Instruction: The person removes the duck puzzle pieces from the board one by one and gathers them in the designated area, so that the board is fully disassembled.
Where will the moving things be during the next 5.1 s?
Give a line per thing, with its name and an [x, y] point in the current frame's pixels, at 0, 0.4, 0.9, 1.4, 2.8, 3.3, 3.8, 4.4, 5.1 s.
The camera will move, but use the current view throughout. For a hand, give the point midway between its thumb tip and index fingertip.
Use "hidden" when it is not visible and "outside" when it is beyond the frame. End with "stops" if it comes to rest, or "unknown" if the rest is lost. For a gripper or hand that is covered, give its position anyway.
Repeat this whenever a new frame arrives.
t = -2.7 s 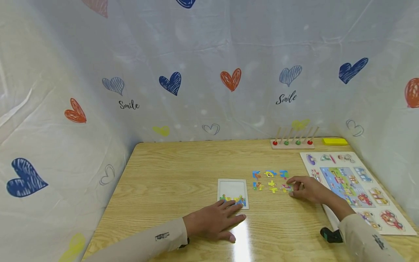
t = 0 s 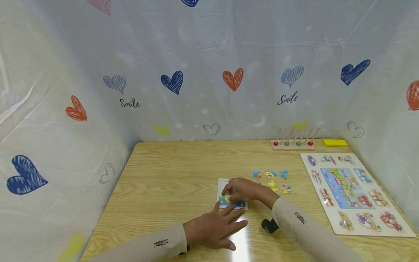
blue and green corner puzzle piece: [223, 200] [223, 200] [223, 199] [223, 198] [223, 196] [229, 190] [241, 190] [254, 195] [260, 201]
right hand: [225, 199] [225, 198] [225, 198] [222, 200] [223, 199] [227, 192] [240, 189] [252, 192] [258, 199]

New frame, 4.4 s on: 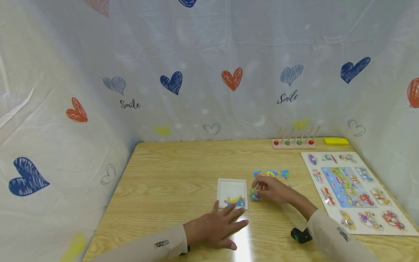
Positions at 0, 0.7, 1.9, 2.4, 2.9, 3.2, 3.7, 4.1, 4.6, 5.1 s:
blue and green corner puzzle piece: [255, 195] [260, 201] stops
right hand: [252, 192] [259, 199] [262, 203] [262, 203] [262, 202] [262, 202] [256, 201] [251, 200] [247, 200] [240, 194]

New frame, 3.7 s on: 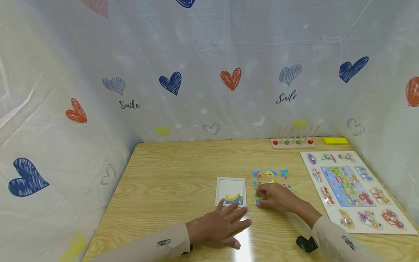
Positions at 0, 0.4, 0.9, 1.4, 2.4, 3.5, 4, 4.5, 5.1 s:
yellow and blue edge puzzle piece: [230, 199] [230, 199] [230, 199] [230, 199] [230, 199] [230, 198] [229, 196] [232, 191] [247, 187]
right hand: [256, 201] [250, 200] [246, 200] [239, 194] [229, 197] [227, 198] [227, 198] [230, 192] [243, 188]

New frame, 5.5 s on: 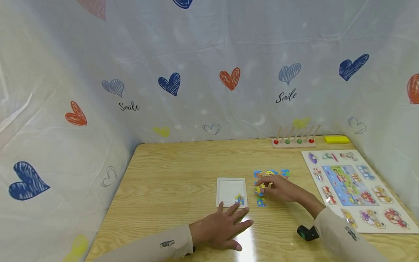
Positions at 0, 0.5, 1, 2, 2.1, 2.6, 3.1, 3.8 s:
yellow and blue edge puzzle piece: [261, 189] [276, 197] [279, 200] [278, 202] stops
right hand: [258, 189] [273, 196] [276, 202] [277, 204] [278, 204] [275, 199] [267, 197] [246, 199]

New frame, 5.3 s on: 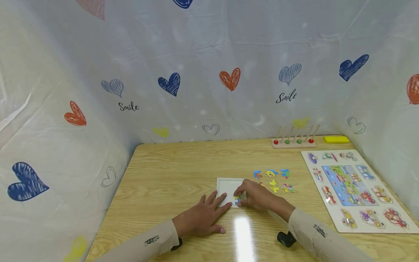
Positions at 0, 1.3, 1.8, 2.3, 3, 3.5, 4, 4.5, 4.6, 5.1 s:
blue and yellow corner puzzle piece: [239, 199] [238, 199] [240, 193] [245, 190] [258, 188] [274, 195] [290, 200] [296, 203] [296, 203] hidden
right hand: [235, 202] [232, 201] [236, 193] [243, 191] [256, 187] [271, 192] [288, 198] [293, 202] [294, 202] unknown

